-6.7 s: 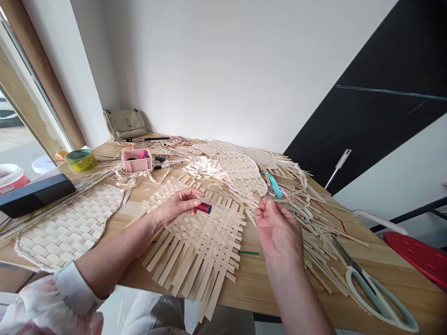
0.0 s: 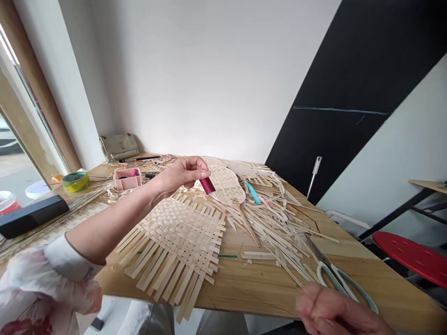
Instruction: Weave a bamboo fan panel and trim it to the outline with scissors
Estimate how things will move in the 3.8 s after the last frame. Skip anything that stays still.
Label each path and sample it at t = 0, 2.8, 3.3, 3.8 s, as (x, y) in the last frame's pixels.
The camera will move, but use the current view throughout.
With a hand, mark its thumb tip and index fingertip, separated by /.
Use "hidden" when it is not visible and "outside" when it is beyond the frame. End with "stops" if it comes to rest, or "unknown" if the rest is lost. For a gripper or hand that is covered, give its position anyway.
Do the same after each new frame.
red thread spool: (207, 185) (169, 205) stops
left hand: (214, 174)/(205, 174) (245, 268)/(253, 266) (177, 222)/(183, 219) (167, 228)/(173, 221)

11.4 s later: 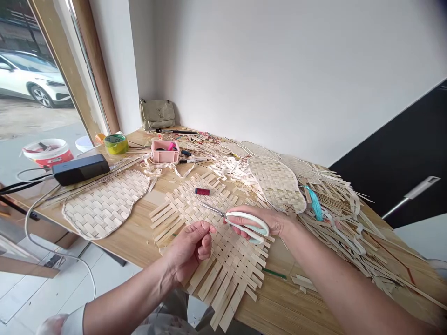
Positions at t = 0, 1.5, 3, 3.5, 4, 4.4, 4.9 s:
scissors with pale green and white handles: (236, 221) (228, 214) outside outside outside hidden hidden
thin length of red thread: hidden hidden hidden (244, 299) (227, 239) (266, 229) (263, 243)
left hand: (212, 224)/(213, 232) (214, 226)/(214, 234) (207, 204)/(209, 205) (233, 205)/(230, 213) (235, 205)/(233, 211) (230, 204)/(230, 211) (260, 242)/(269, 242)
right hand: (226, 218)/(230, 226) (218, 210)/(222, 216) outside (379, 296)/(370, 291) (226, 242)/(227, 247) (321, 247)/(311, 248) (255, 235)/(251, 239)

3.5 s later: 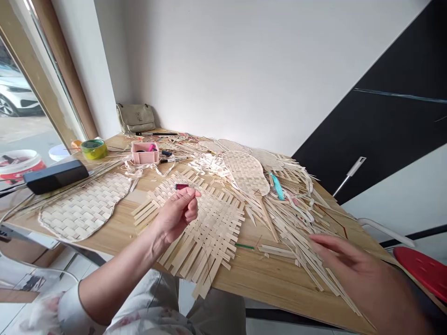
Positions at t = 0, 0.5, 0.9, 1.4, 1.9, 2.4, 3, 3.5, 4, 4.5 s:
scissors with pale green and white handles: (373, 295) (368, 292) (363, 289) stops
thin length of red thread: (208, 261) (197, 219) (228, 207) (224, 217) (211, 215) (214, 219) (215, 230) (214, 239) (227, 237) (223, 239)
left hand: (198, 190)/(198, 198) (200, 190)/(201, 196) (199, 191)/(201, 198) (221, 216)/(228, 216) (201, 202)/(203, 205) (206, 210)/(209, 215) (221, 222)/(223, 231) (212, 214)/(217, 220) (213, 223)/(218, 233) (216, 222)/(225, 227)
right hand: (310, 246)/(306, 244) (195, 221)/(199, 227) (264, 214)/(260, 217) (217, 212)/(217, 217) (219, 219)/(216, 232) (224, 219)/(219, 229) (219, 232)/(212, 245) (217, 240)/(209, 252) (237, 231)/(225, 234) (231, 243)/(222, 252)

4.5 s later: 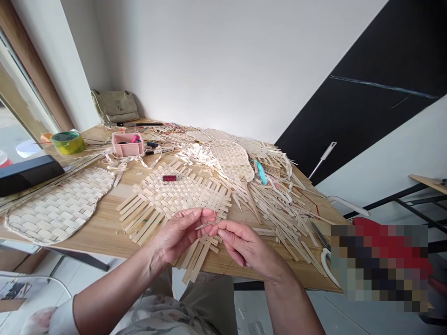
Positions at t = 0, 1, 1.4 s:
thin length of red thread: (210, 226) (207, 218) (254, 219)
left hand: (202, 210)/(211, 214) (197, 206)/(205, 210) (225, 208)/(231, 217)
right hand: (218, 228)/(209, 238) (211, 223)/(207, 228) (266, 225)/(258, 223)

